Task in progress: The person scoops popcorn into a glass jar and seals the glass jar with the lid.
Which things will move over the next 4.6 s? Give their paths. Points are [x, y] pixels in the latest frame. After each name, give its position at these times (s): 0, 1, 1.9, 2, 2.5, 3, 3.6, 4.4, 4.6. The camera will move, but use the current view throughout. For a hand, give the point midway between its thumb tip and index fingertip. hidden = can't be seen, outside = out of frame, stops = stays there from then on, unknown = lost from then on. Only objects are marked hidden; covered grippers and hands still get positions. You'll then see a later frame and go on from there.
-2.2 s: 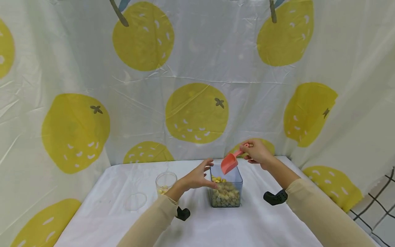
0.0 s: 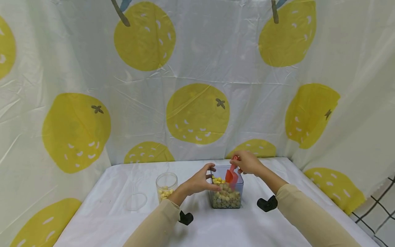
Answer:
right hand: [235, 164] [238, 162] [236, 165] [236, 165] [239, 165] [241, 164] stops

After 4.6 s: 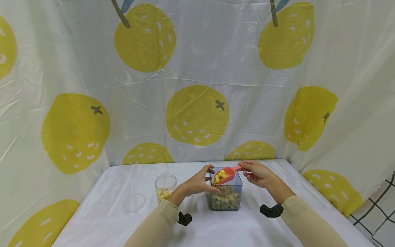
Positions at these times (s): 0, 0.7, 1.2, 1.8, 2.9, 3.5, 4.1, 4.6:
red plastic scoop: [228, 174] [229, 169] [229, 167] [225, 163] [205, 160] [196, 161] [189, 163] [182, 164]
left hand: [222, 179] [221, 178] [218, 173] [212, 166] [191, 160] [181, 162] [174, 166] [170, 174]
right hand: [243, 165] [246, 161] [244, 159] [241, 155] [221, 150] [212, 151] [205, 152] [198, 154]

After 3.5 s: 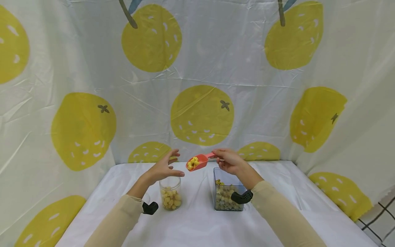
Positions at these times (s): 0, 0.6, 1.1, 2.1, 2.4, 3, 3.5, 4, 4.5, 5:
red plastic scoop: [200, 161] [193, 163] [186, 164] [182, 169] [182, 170] [180, 170] stops
left hand: [186, 162] [179, 166] [174, 174] [176, 183] stops
right hand: [217, 151] [210, 152] [202, 154] [196, 157] [195, 157] [194, 156] [193, 156] [191, 154] [189, 154] [189, 152]

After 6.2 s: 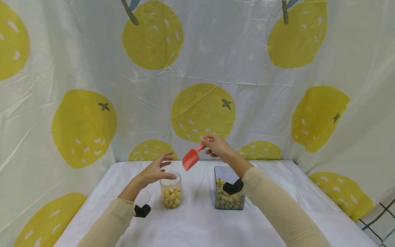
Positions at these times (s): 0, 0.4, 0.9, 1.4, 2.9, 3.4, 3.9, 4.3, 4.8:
red plastic scoop: [192, 158] [203, 155] [213, 153] [223, 155] [238, 167] [238, 169] [237, 172] [236, 175] [235, 178]
left hand: [179, 165] [188, 162] [196, 158] [207, 160] [226, 178] stops
right hand: [205, 141] [217, 140] [228, 139] [239, 142] [255, 155] [252, 154] [242, 158] [238, 164] [238, 164]

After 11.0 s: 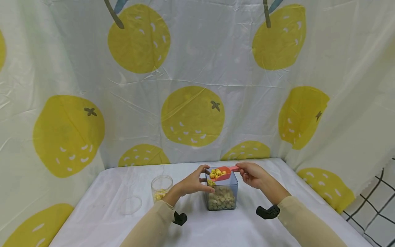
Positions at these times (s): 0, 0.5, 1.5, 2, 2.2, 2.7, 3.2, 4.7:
red plastic scoop: [224, 172] [224, 171] [219, 163] [210, 160] [205, 159] [191, 161] [179, 165] [172, 170]
left hand: [217, 179] [217, 178] [208, 166] [198, 162] [194, 161] [180, 163] [167, 169] [165, 185]
right hand: [240, 166] [240, 165] [236, 156] [226, 152] [222, 151] [207, 151] [194, 155] [185, 156]

